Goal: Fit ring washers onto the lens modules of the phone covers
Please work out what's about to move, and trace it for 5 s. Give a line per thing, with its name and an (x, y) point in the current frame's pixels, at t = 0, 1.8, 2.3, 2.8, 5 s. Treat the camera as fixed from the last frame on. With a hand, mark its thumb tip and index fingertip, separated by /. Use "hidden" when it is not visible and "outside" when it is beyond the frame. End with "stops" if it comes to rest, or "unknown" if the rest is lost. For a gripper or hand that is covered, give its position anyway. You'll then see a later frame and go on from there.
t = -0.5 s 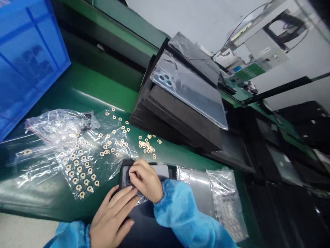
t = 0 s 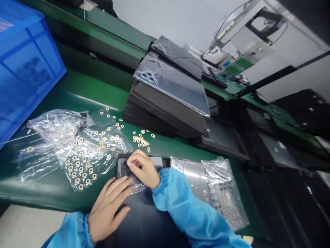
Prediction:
left hand: (124, 201)/(135, 186) (66, 131)/(64, 127) (68, 134)/(65, 130) (68, 131)/(63, 131) (43, 140)/(42, 135)
right hand: (127, 164)/(126, 167) (157, 171)/(149, 169) unknown

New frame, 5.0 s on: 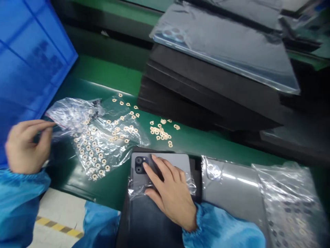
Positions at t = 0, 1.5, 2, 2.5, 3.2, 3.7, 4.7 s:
right hand: (144, 186)/(144, 166) (148, 182)/(146, 165) (146, 183)/(144, 164) (151, 181)/(148, 163) (149, 181)/(145, 165) (153, 182)/(148, 172) (148, 152)/(135, 148)

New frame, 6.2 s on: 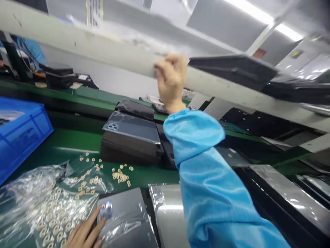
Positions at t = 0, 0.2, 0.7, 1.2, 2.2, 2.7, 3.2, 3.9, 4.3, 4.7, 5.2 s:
small black-headed pin tool: hidden hidden hidden hidden (109, 214) (108, 216) (109, 215) (115, 207) stops

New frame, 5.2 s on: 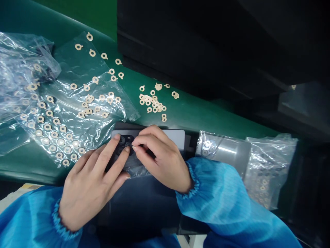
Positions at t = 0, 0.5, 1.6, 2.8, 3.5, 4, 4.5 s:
left hand: (127, 167)/(127, 147) (126, 168)/(127, 148) (115, 166)/(123, 148) (124, 168)/(125, 148) (119, 167)/(124, 145) unknown
right hand: (137, 143)/(133, 149) (137, 144)/(133, 151) (151, 148)/(145, 153) (135, 144)/(131, 151) unknown

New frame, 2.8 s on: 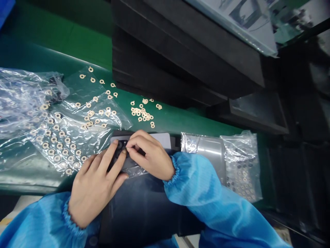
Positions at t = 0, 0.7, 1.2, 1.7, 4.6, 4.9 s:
beige tabbed ring washer: hidden hidden hidden hidden (102, 142) (108, 149)
right hand: (131, 146)/(128, 152) (207, 118)/(236, 103) unknown

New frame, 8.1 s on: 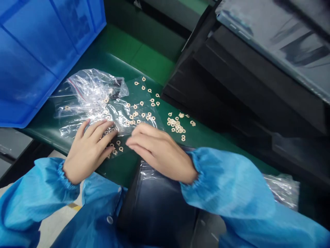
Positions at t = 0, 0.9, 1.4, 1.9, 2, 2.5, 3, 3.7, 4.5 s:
beige tabbed ring washer: hidden (153, 193) (160, 188) (150, 139) (165, 123) hidden hidden hidden hidden
left hand: (114, 147)/(118, 135) (150, 185)/(150, 195) (154, 182)/(158, 188) (147, 140)/(146, 140) (161, 120)/(159, 123) (144, 103)/(136, 104) (116, 153)/(121, 139) (121, 161)/(129, 152) (148, 192)/(149, 203)
right hand: (131, 145)/(127, 149) (169, 190)/(163, 195) (160, 141)/(157, 148) (164, 154)/(155, 143) (165, 156)/(155, 144) (167, 155)/(155, 146) (120, 148)/(121, 149) (145, 172)/(141, 183) (158, 196)/(158, 211)

